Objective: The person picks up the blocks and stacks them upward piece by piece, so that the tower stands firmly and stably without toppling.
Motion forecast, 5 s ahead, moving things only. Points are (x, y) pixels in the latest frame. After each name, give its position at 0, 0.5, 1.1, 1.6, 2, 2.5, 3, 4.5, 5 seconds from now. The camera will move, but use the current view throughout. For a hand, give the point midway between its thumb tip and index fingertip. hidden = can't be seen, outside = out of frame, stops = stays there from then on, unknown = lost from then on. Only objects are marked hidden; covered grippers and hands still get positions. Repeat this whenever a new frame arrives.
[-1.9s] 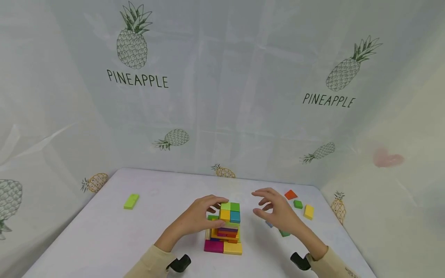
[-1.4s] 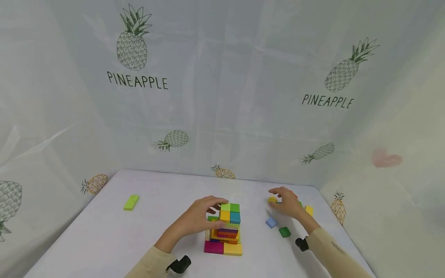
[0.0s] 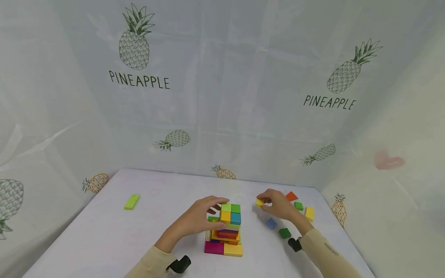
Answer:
small yellow square block: (260, 202) (241, 200) (233, 205) (229, 205) stops
light blue square block: (272, 223) (272, 223) (272, 223) (272, 223) (272, 223) (272, 223) (272, 223) (254, 208) (239, 205)
right hand: (261, 206) (241, 204) (234, 209) (231, 208) (230, 209) (230, 209) (261, 211) (255, 212) (239, 209)

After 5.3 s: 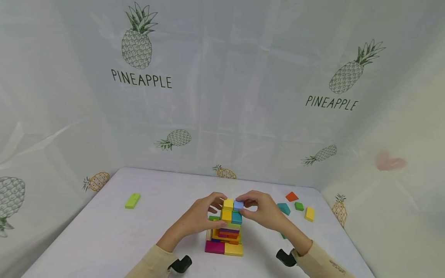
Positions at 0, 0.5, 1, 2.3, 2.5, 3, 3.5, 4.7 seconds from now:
dark green square block: (284, 236) (284, 236) (284, 236) (285, 233) (284, 233) (274, 224) (249, 212) (232, 214)
right hand: (238, 209) (237, 210) (240, 207) (287, 239) (287, 239) (276, 230) (250, 218) (235, 223)

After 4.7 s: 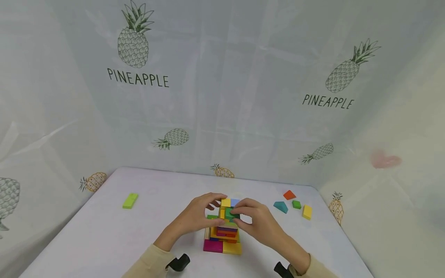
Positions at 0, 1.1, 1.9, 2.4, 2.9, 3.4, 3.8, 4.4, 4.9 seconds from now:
bright green square block: (296, 204) (296, 204) (296, 204) (297, 204) (295, 204) (288, 199) (266, 202) (240, 212) (237, 212)
right hand: (233, 222) (229, 220) (297, 204) (298, 208) (298, 208) (290, 204) (267, 207) (240, 219) (238, 220)

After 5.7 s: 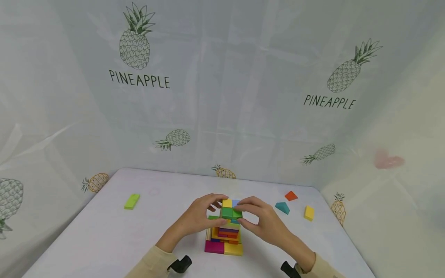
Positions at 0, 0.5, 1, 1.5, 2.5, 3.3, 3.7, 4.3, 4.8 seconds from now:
yellow rectangular block: (309, 213) (309, 213) (309, 213) (309, 213) (300, 219) (252, 198) (236, 200) stops
right hand: (238, 219) (285, 207) (311, 215) (308, 219) (304, 223) (252, 204) (237, 205) stops

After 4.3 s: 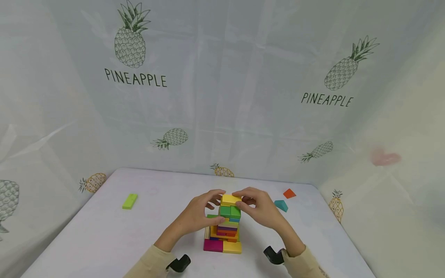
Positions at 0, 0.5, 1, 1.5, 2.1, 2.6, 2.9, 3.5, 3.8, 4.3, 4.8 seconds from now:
lime green rectangular block: (129, 201) (129, 201) (129, 201) (129, 201) (129, 201) (129, 201) (129, 201) (131, 201) (133, 201) (137, 203) (180, 198)
left hand: (226, 209) (226, 209) (226, 208) (226, 208) (214, 204) (157, 192) (138, 198) (127, 204) (127, 204) (134, 206) (177, 203)

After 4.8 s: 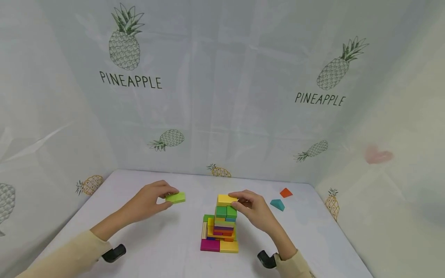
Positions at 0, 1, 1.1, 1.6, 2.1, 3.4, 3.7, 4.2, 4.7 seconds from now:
lime green rectangular block: (175, 198) (220, 208) (222, 208) (226, 207) stops
left hand: (173, 203) (219, 213) (220, 213) (223, 207) stops
right hand: (231, 203) (231, 203) (232, 203) (231, 207) (231, 207) (246, 200) (273, 201) (281, 206) (280, 203)

